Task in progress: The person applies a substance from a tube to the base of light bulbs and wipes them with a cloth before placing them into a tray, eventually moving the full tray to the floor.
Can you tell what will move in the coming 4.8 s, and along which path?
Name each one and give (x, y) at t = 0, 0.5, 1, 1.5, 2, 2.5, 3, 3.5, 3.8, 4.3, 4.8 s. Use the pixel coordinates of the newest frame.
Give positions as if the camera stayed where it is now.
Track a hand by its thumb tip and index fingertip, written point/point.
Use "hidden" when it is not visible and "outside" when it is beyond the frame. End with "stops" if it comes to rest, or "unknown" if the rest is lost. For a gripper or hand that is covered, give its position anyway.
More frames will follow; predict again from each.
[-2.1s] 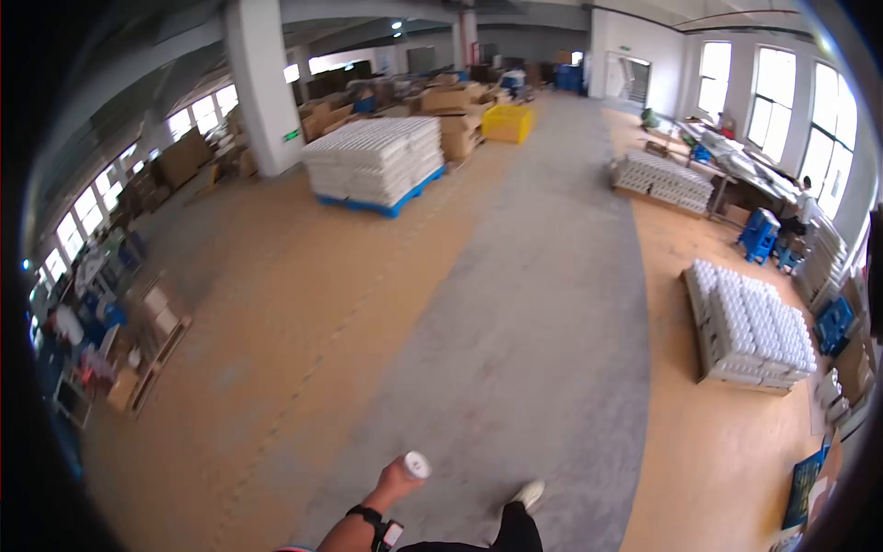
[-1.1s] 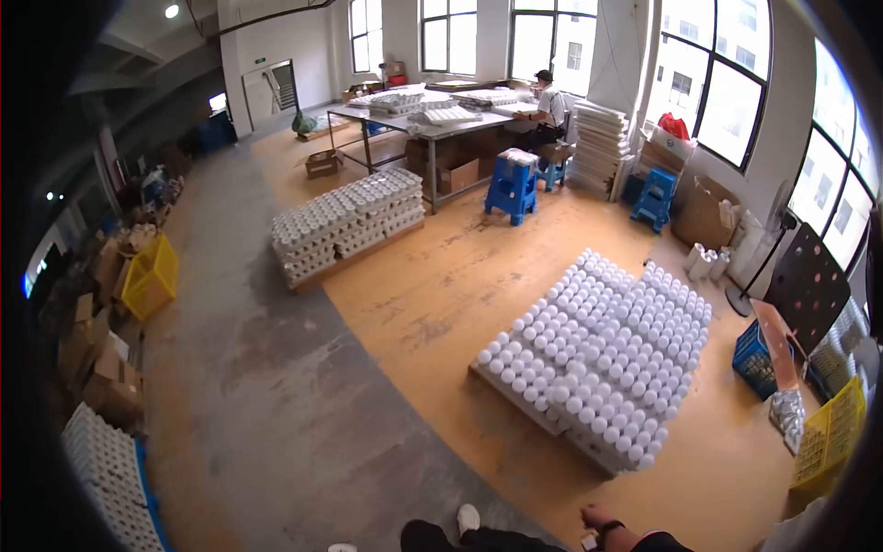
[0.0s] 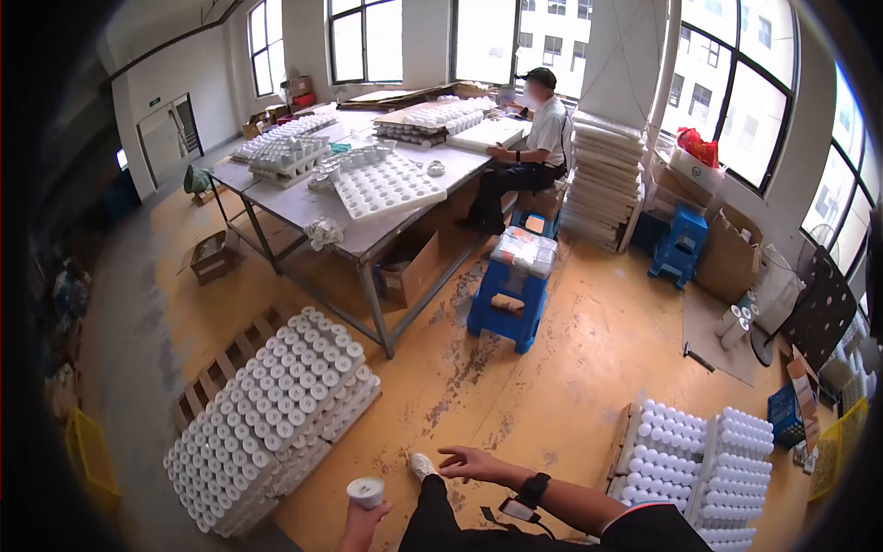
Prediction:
white LED bulb housing: (366, 494) (466, 240) (462, 182) (433, 133) (433, 133) (433, 133) hidden hidden hidden hidden hidden
crumpled white glue tube: (436, 168) (436, 168) (436, 168) (436, 168) (435, 168) (432, 164) (432, 118) (423, 121) (427, 118) (431, 117) (445, 112)
white foam tray with holes: (382, 185) (382, 185) (381, 184) (378, 195) (372, 205) stops
white LED bulb housing: hidden hidden (380, 152) (380, 152) (380, 152) (380, 152) (380, 152) (380, 152) (380, 152) (380, 153) (434, 114)
left hand: (388, 506)/(381, 497) (452, 252)/(450, 234) (398, 191)/(390, 184) (400, 189)/(391, 183) (435, 160)/(431, 159) (441, 161)/(438, 163) (437, 123)/(425, 121) (431, 127)/(423, 130) (436, 125)/(426, 123) (387, 159)/(378, 162) (428, 118)/(431, 128)
right hand: (442, 470)/(440, 453) (457, 234)/(460, 234) (458, 181)/(459, 187) (448, 185)/(447, 186) (438, 170)/(433, 165) (429, 157)/(428, 160) (429, 109)/(426, 116) (426, 110)/(416, 120) (423, 115)/(420, 122) (430, 120)/(427, 121) (444, 114)/(440, 115)

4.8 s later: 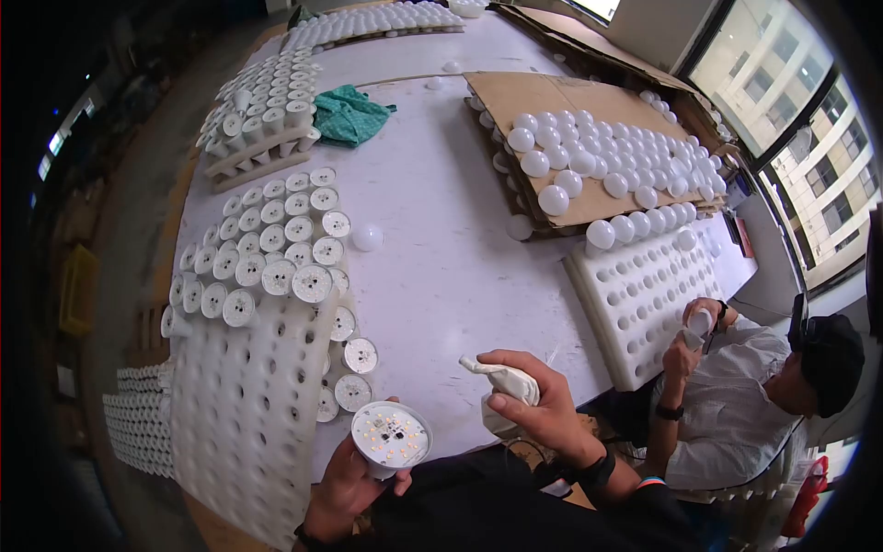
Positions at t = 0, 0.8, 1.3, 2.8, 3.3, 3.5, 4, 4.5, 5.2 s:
crumpled white glue tube: (508, 389) (515, 429) (506, 427) (516, 440) (582, 406) (594, 389) (514, 384) (514, 393) (525, 420)
white LED bulb housing: (389, 436) (464, 458) (471, 460) (473, 448) (500, 366) (559, 319) (559, 319) hidden hidden
white LED bulb housing: (312, 284) (312, 284) (312, 284) (312, 284) (312, 284) (312, 284) (317, 282) (420, 408) (466, 440)
left hand: (348, 436)/(398, 407) (399, 414)/(444, 439) (405, 419)/(441, 445) (418, 480)/(408, 487) (447, 369)/(451, 364) (494, 357)/(486, 341) (334, 298)/(313, 281) (367, 401)/(415, 396) (413, 411)/(456, 434)
right hand: (492, 395)/(485, 366) (494, 446)/(490, 409) (503, 440)/(477, 410) (493, 452)/(501, 437) (579, 404)/(571, 390) (585, 387)/(576, 378) (500, 385)/(492, 366) (498, 410)/(495, 372) (514, 430)/(499, 399)

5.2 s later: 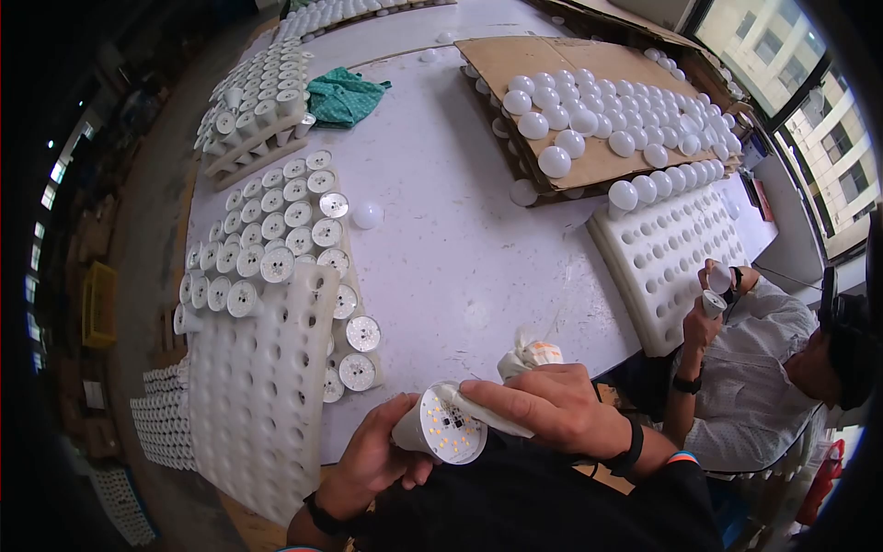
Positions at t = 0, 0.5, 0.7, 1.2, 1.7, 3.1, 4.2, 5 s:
crumpled white glue tube: (505, 404) (508, 409) (508, 409) (507, 408) (512, 414) (471, 391) (487, 412) (493, 411)
white LED bulb housing: (444, 424) (447, 422) (452, 419) (448, 412) (444, 423) (446, 281) hidden hidden
white LED bulb housing: (241, 298) (241, 298) (241, 298) (241, 298) (241, 298) (237, 327) (428, 431) (431, 420)
left hand: (395, 391)/(441, 415) (388, 403)/(432, 401) (398, 421)/(419, 388) (391, 433)/(405, 417) (401, 455)/(390, 456) (250, 326)/(242, 317) (376, 404)/(425, 413) (390, 449)/(393, 420)
right hand: (499, 413)/(472, 381) (505, 418)/(482, 385) (507, 417)/(484, 387) (509, 415)/(504, 399) (484, 428)/(494, 408) (460, 392)/(464, 370) (489, 417)/(455, 386) (492, 416)/(480, 398)

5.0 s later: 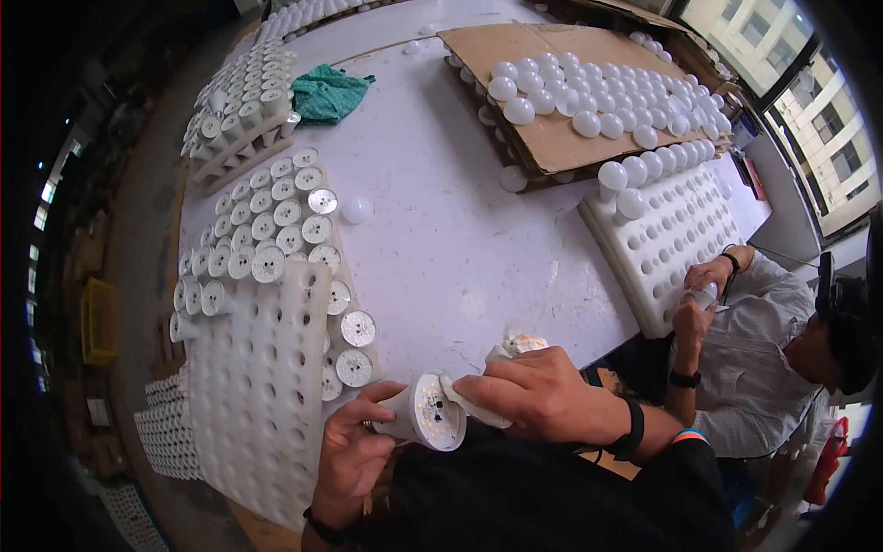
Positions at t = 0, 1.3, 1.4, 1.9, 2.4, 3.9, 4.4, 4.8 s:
crumpled white glue tube: (490, 400) (519, 338) (502, 336) (459, 351) (476, 390) (492, 403) (498, 403) (507, 398)
white LED bulb housing: (425, 411) (468, 284) (468, 284) (468, 284) hidden hidden hidden hidden
white LED bulb housing: (268, 264) (268, 264) (268, 264) (316, 352) (416, 405) (431, 418) (438, 418) (440, 414)
left hand: (388, 444)/(389, 414) (330, 307)/(331, 297) (283, 297)/(271, 290) (297, 361)/(334, 333) (367, 387)/(417, 394) (391, 446)/(392, 428) (401, 446)/(390, 448) (402, 445)/(380, 446)
right hand: (490, 405)/(476, 387) (511, 338)/(516, 318) (491, 339)/(492, 320) (446, 357)/(433, 335) (476, 396)/(438, 359) (481, 412)/(473, 388) (477, 418)/(486, 395) (481, 417)/(484, 402)

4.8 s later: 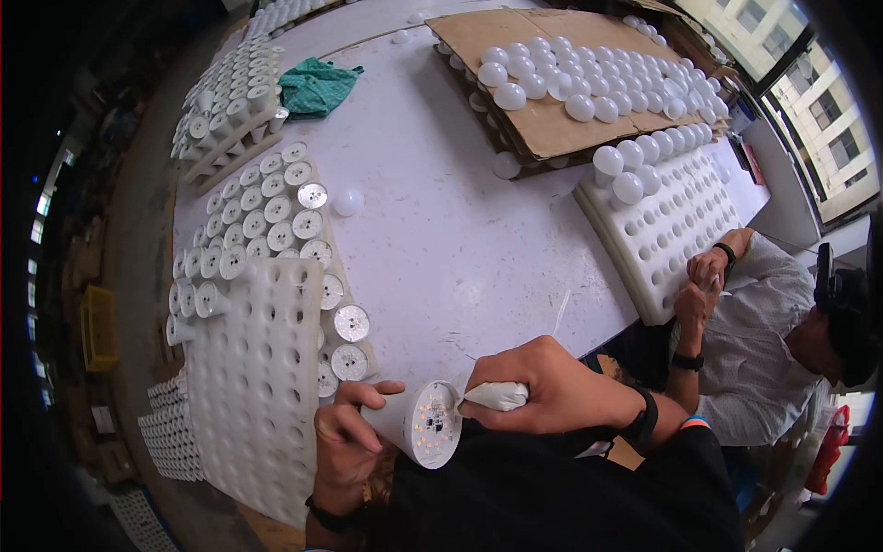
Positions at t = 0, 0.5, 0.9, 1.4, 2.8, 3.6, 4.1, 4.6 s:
crumpled white glue tube: (498, 396) (545, 349) (495, 344) (422, 362) (461, 379) (460, 385) (455, 394) (450, 398)
white LED bulb housing: (419, 422) (469, 332) (505, 241) (505, 241) hidden hidden hidden hidden
white LED bulb housing: (208, 299) (208, 299) (208, 299) (201, 307) (375, 406) (360, 409) (360, 419) (374, 431)
left hand: (393, 444)/(371, 446) (453, 337)/(461, 330) (300, 324)/(307, 314) (222, 302)/(211, 302) (351, 384)/(397, 384) (382, 433)/(384, 396) (342, 388)/(388, 387) (346, 397)/(394, 398)
right hand: (471, 416)/(474, 400) (527, 351)/(516, 345) (485, 332)/(475, 318) (417, 342)/(408, 318) (453, 395)/(424, 364) (447, 394)/(424, 366) (449, 400)/(420, 367) (450, 406)/(410, 376)

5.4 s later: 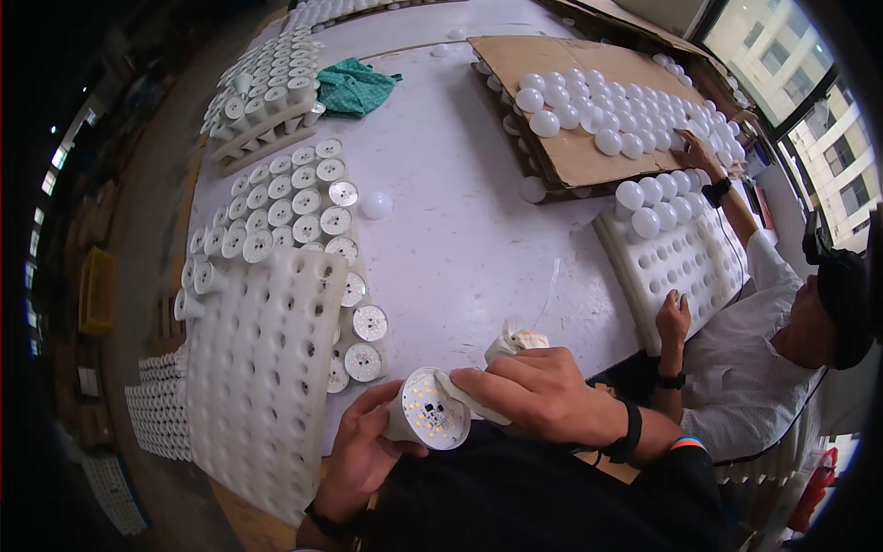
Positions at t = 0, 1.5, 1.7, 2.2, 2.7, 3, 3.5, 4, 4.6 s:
crumpled white glue tube: (490, 395) (559, 362) (536, 355) (469, 354) (510, 367) (513, 384) (509, 395) (511, 394) (513, 406)
white LED bulb housing: (429, 410) (485, 329) (495, 310) (495, 310) hidden hidden hidden hidden hidden
white LED bulb housing: (257, 246) (257, 246) (257, 246) (257, 248) (438, 389) (453, 406) (452, 411) (450, 402) (443, 417)
left hand: (373, 407)/(405, 383) (473, 330)/(475, 324) (424, 311)/(426, 298) (279, 258)/(260, 249) (378, 373)/(432, 382) (401, 378)/(448, 401) (394, 389)/(441, 398) (406, 423)/(415, 383) (411, 439)/(403, 445)
right hand: (488, 405)/(461, 370) (554, 364)/(540, 353) (527, 352)/(528, 331) (469, 342)/(473, 326) (495, 385)/(480, 339) (503, 400)/(483, 360) (506, 400)/(486, 367) (510, 402)/(503, 381) (494, 418)/(500, 398)

